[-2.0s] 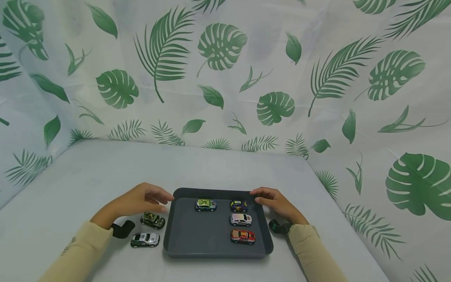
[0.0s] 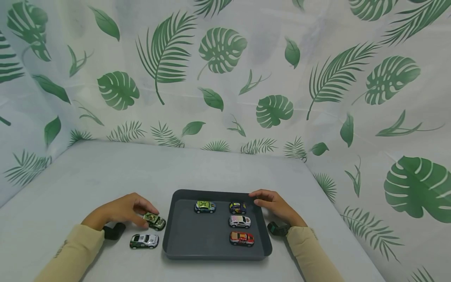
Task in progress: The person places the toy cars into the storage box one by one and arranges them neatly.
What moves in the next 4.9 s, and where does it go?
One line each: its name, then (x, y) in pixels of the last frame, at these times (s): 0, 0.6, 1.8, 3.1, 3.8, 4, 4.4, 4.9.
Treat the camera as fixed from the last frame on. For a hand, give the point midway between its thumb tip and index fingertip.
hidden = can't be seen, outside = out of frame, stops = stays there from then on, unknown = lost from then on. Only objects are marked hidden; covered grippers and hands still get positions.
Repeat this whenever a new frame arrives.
green camouflage toy car: (154, 221) (156, 216) (158, 203) (180, 202) (195, 203) (199, 203) (206, 204) (207, 209)
left hand: (162, 219) (162, 217) (166, 203) (187, 202) (202, 203) (207, 204) (214, 204) (215, 211)

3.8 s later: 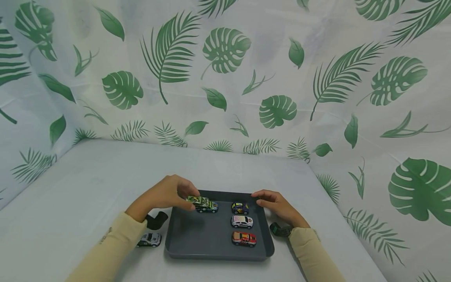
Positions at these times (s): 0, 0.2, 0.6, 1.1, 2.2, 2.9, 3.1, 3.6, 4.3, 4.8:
green camouflage toy car: (198, 202) (202, 203) (208, 203) (210, 209) (208, 220) stops
left hand: (205, 203) (209, 203) (216, 203) (218, 211) (215, 221) (214, 212) (212, 211) (205, 202) (188, 203) (179, 208)

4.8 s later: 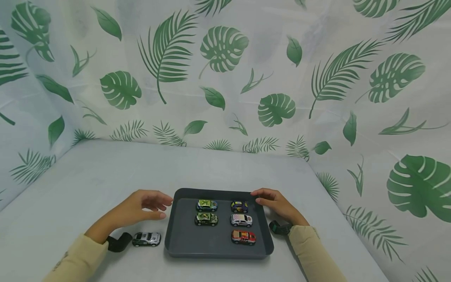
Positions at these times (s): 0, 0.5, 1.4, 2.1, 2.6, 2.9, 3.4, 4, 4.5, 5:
white and black toy car: (147, 239) (147, 239) (147, 239) (148, 234) (149, 224) (150, 214) (153, 208) (159, 207) (168, 208) (178, 209)
left hand: (178, 207) (169, 218) (157, 237) (156, 235) (158, 224) (162, 214) (164, 207) (172, 206) (180, 208) (190, 209)

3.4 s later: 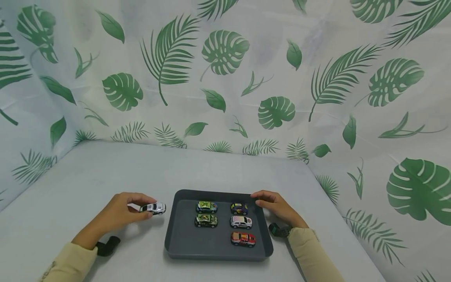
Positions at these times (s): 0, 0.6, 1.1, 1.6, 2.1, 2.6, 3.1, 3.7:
white and black toy car: (154, 208) (160, 207) (169, 209) (178, 210) (188, 214) (194, 221) (202, 229) (203, 237)
left hand: (164, 208) (172, 207) (181, 209) (190, 210) (199, 214) (204, 222) (211, 231) (211, 238)

